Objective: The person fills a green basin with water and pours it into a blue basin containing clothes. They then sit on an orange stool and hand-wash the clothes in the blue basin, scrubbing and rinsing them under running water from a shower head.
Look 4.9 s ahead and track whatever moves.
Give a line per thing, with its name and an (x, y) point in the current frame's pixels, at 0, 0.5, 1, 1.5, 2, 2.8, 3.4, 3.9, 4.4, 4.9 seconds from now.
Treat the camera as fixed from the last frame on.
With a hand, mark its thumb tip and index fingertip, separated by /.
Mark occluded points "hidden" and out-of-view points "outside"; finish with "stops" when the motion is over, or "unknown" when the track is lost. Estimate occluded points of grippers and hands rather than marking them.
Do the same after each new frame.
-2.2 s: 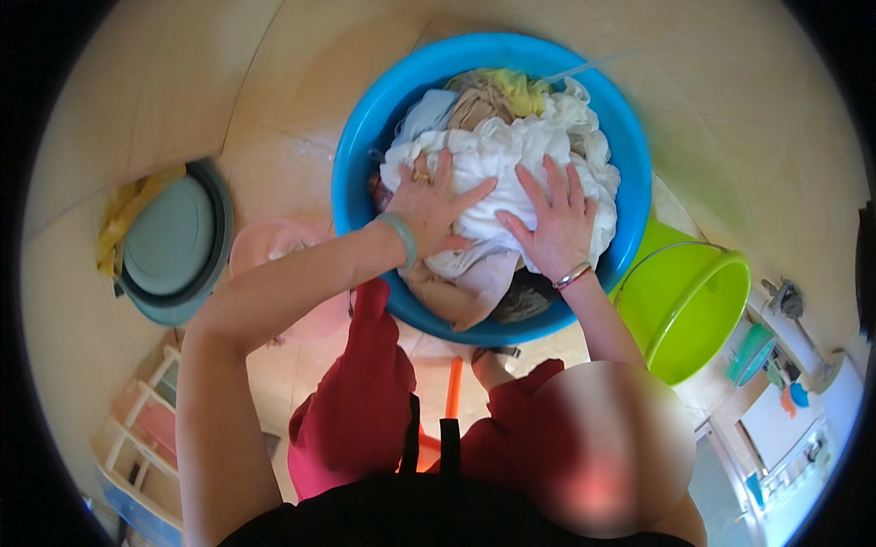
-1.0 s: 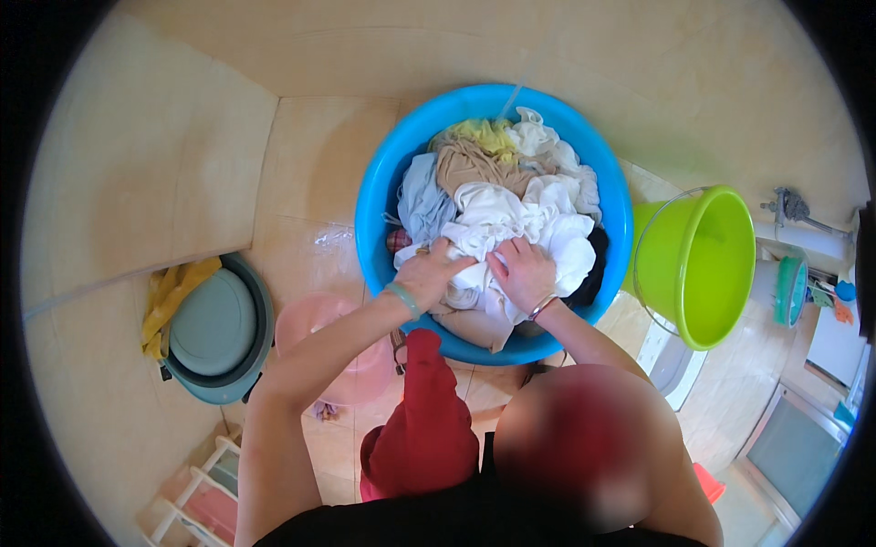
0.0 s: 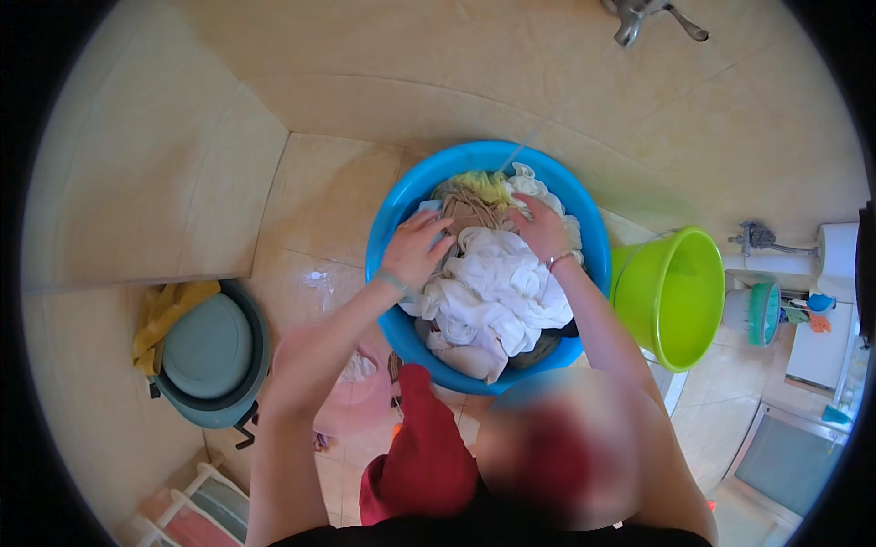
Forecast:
white garment: (493, 280) (493, 280) hidden hidden hidden hidden hidden (528, 349) (659, 334) (526, 200)
beige camisole: (472, 212) (501, 235) (473, 300) (479, 328) (452, 324) (458, 317) (463, 320) (465, 308) stops
yellow garment: (482, 186) (499, 205) (502, 281) (476, 277) stops
light blue garment: (430, 212) (430, 212) (430, 212) (430, 212) (453, 229) (436, 257) (415, 253) stops
off-white garment: (537, 194) (554, 231) (537, 270) (533, 272) (537, 274) (539, 266) stops
left hand: (447, 242)/(446, 218) (492, 231)/(492, 202) (487, 321)/(495, 286) (467, 319)/(467, 287) (499, 228)/(493, 213) (488, 248)/(484, 228) (476, 351)/(497, 319) (516, 363)/(509, 346) (694, 199)/(678, 198) (471, 155)/(467, 159)
right hand: (509, 212)/(516, 197) (508, 222)/(519, 220) (513, 315)/(528, 313) (481, 307)/(498, 307) (479, 310)/(498, 310) (522, 284)/(511, 290) (533, 325)/(539, 299) (527, 376)/(545, 318) (527, 372)/(537, 323) (570, 221)/(569, 197)

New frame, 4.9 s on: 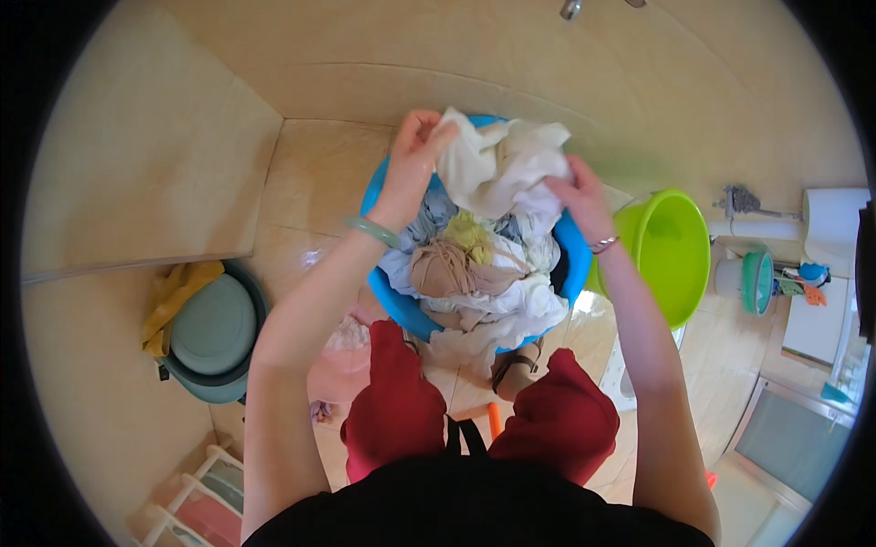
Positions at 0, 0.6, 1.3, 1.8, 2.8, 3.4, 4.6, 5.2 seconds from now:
white garment: (504, 164) (475, 181) (478, 186) (476, 184) (456, 204) (465, 179) (475, 190) (469, 201)
left hand: (450, 125)/(447, 129) (476, 200)/(476, 175) (467, 184)/(464, 185) (468, 167)/(463, 160) (448, 187)/(465, 181) (456, 188)/(441, 163) (461, 144)/(495, 143) (472, 165)/(476, 172)
right hand: (547, 183)/(546, 162) (476, 202)/(478, 171) (486, 192)/(490, 181) (468, 176)/(473, 161) (438, 194)/(446, 195) (478, 204)/(475, 174) (440, 231)/(443, 211) (468, 177)/(473, 180)

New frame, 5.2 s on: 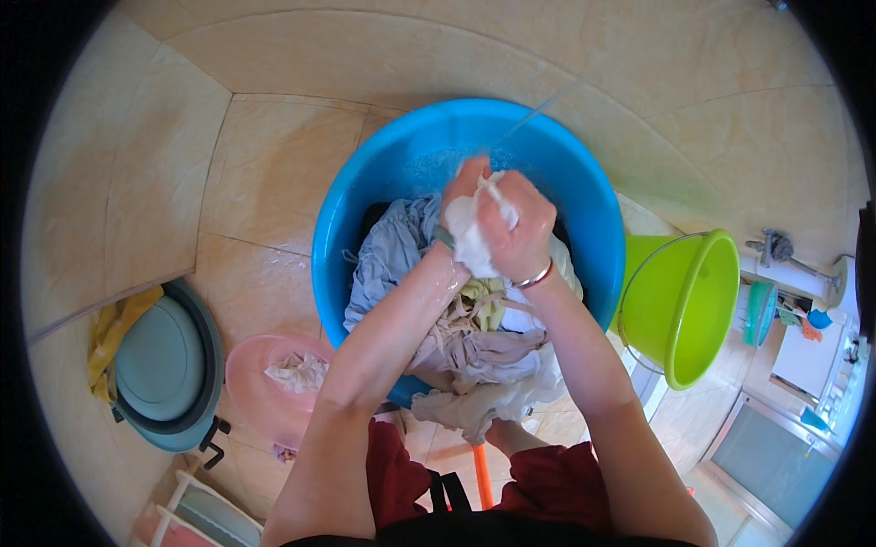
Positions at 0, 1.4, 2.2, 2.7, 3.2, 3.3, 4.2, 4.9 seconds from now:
white garment: (476, 226) (475, 181) (491, 208) (484, 176) (479, 169) (482, 172) (495, 207) (476, 187)
left hand: (483, 168)/(487, 179) (462, 138)/(480, 143) (486, 160)/(507, 178) (460, 178)/(455, 175) (473, 177)/(471, 159) (478, 171)/(468, 161) (485, 148)/(517, 166) (461, 176)/(455, 159)
right hand: (482, 194)/(487, 198) (466, 200)/(473, 183) (457, 209)/(467, 207) (520, 196)/(520, 171) (478, 191)/(493, 175) (485, 195)/(498, 183) (434, 240)/(451, 230) (511, 191)/(507, 171)

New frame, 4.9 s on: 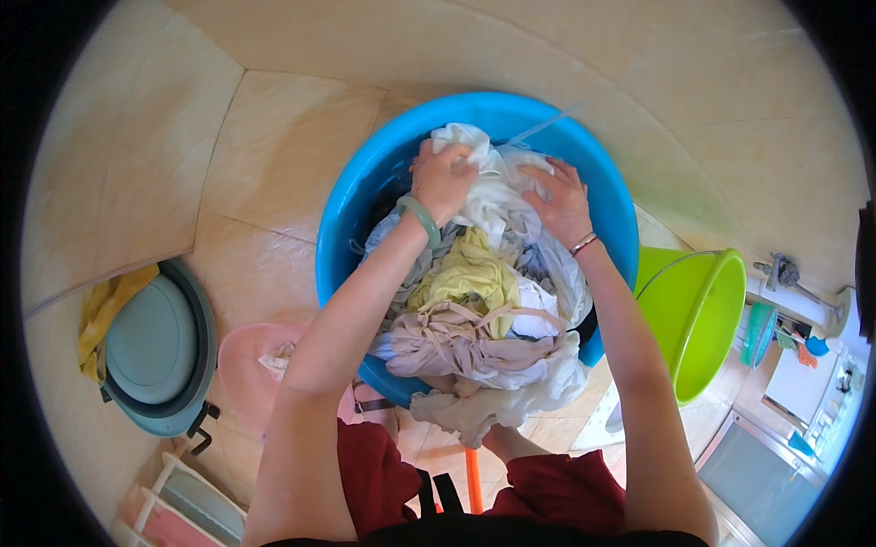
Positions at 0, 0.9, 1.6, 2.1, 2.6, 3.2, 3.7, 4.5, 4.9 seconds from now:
white garment: (490, 185) (496, 168) (500, 200) (491, 205) (494, 173) (497, 183) (504, 197) (503, 193) (505, 179)
left hand: (476, 172)/(470, 154) (485, 161)/(496, 136) (489, 144)/(531, 167) (484, 160)/(493, 168) (480, 195)/(492, 175) (483, 141)/(485, 138) (504, 140)/(549, 171) (484, 157)/(486, 158) (483, 202)/(499, 167)
right hand: (525, 192)/(523, 171) (504, 176)/(508, 158) (434, 237)/(442, 223) (513, 169)/(514, 176) (495, 200)/(508, 172) (507, 173)/(519, 165) (432, 262)/(435, 229) (543, 175)/(544, 177) (517, 195)/(531, 162)

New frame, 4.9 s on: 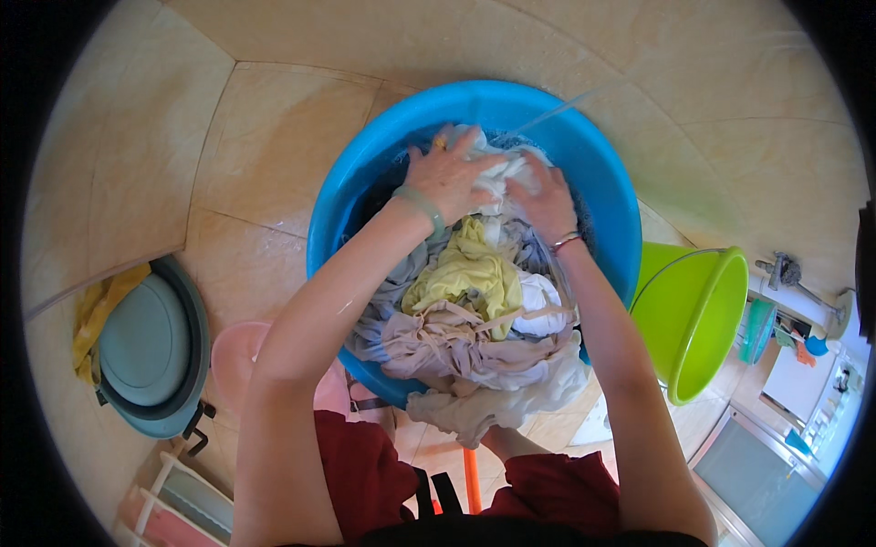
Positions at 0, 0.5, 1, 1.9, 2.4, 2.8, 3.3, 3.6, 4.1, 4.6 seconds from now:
white garment: (500, 171) (490, 173) (514, 190) (546, 227) (543, 283) (534, 278) (597, 278) (596, 300) (588, 339) (578, 335)
left hand: (477, 195)/(494, 159) (477, 166)/(477, 154) (488, 193)/(502, 158) (531, 207)/(547, 190) (540, 217)/(560, 217) (535, 225)/(503, 180) (598, 254)/(594, 214) (613, 324)/(640, 326) (574, 405)/(616, 380) (574, 393)/(608, 380)
right hand: (512, 187)/(527, 153) (512, 187)/(513, 174) (526, 161)/(526, 156) (597, 186)/(575, 157) (555, 251)/(583, 205) (586, 234)/(590, 229) (627, 270)/(621, 237) (619, 252)/(594, 236) (589, 241)/(579, 264) (573, 248)/(570, 274)

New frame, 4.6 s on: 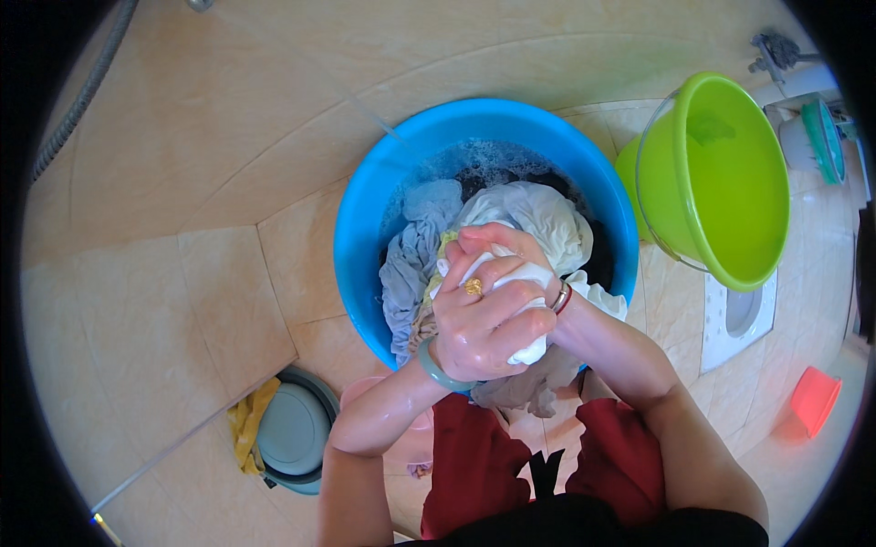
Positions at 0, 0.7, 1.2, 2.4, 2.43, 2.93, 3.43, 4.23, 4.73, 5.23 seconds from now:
white garment: (502, 291) (498, 236) (732, 191) hidden hidden hidden hidden hidden hidden hidden
beige camisole: (490, 336) (490, 336) hidden (474, 328) (471, 327) (449, 306) (439, 192) (463, 179) (434, 212) (448, 207)
left hand: (529, 342)/(543, 319) (431, 193)/(474, 176) (730, 123)/(731, 136) (458, 316)/(442, 292) (450, 323)/(435, 302) (335, 248)/(344, 233) (412, 227)/(400, 205) (448, 178)/(444, 168) (413, 170)/(442, 165) (430, 178)/(452, 188)
right hand: (473, 224)/(472, 247) (553, 180)/(507, 172) (775, 188)/(741, 160) (519, 323)/(518, 307) (518, 324)/(517, 309) (540, 215)/(538, 220) (508, 186)/(499, 159) (481, 170)/(469, 157) (412, 263)/(402, 247) (423, 200)/(430, 200)

